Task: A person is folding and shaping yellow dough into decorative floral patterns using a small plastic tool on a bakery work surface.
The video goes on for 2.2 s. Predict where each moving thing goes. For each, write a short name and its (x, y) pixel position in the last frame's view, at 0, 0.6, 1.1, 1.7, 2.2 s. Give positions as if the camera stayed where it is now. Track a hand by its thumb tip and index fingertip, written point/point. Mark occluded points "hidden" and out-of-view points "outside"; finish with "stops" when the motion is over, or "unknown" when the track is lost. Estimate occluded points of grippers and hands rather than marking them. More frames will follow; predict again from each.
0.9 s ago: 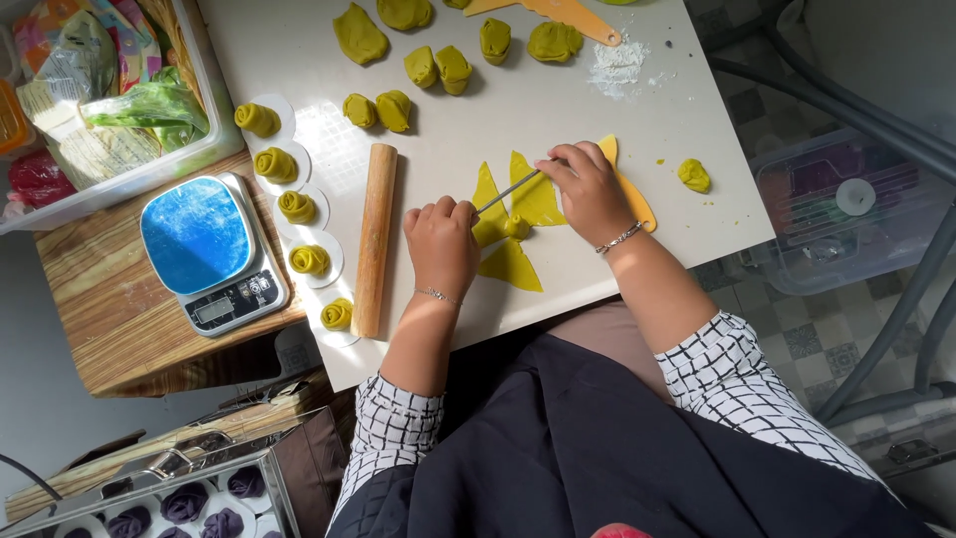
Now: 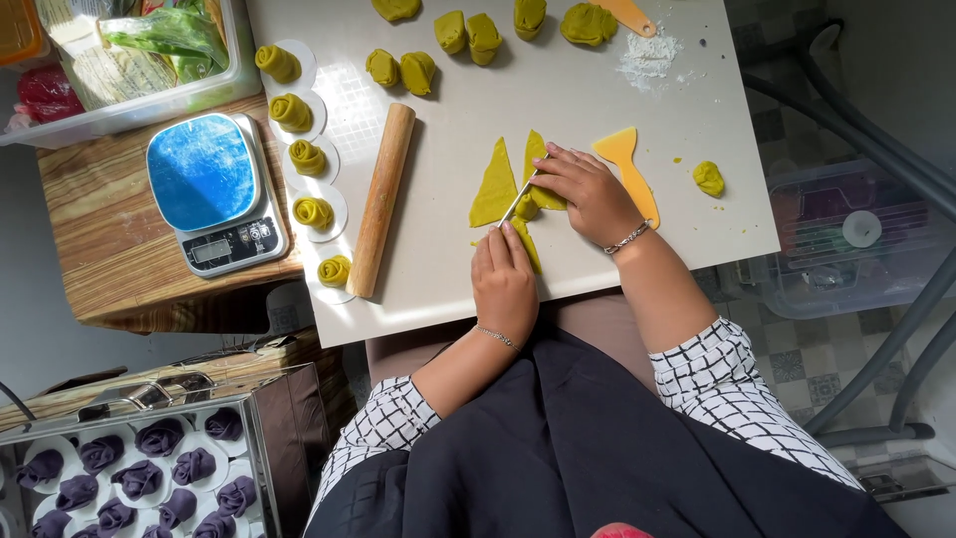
thin metal rod: (518, 199) (507, 208) (503, 205) (505, 207) (499, 213)
left hand: (514, 247)/(507, 225) (549, 252)/(505, 229) (547, 246)/(499, 226) (547, 251)/(506, 228) (552, 255)/(513, 227)

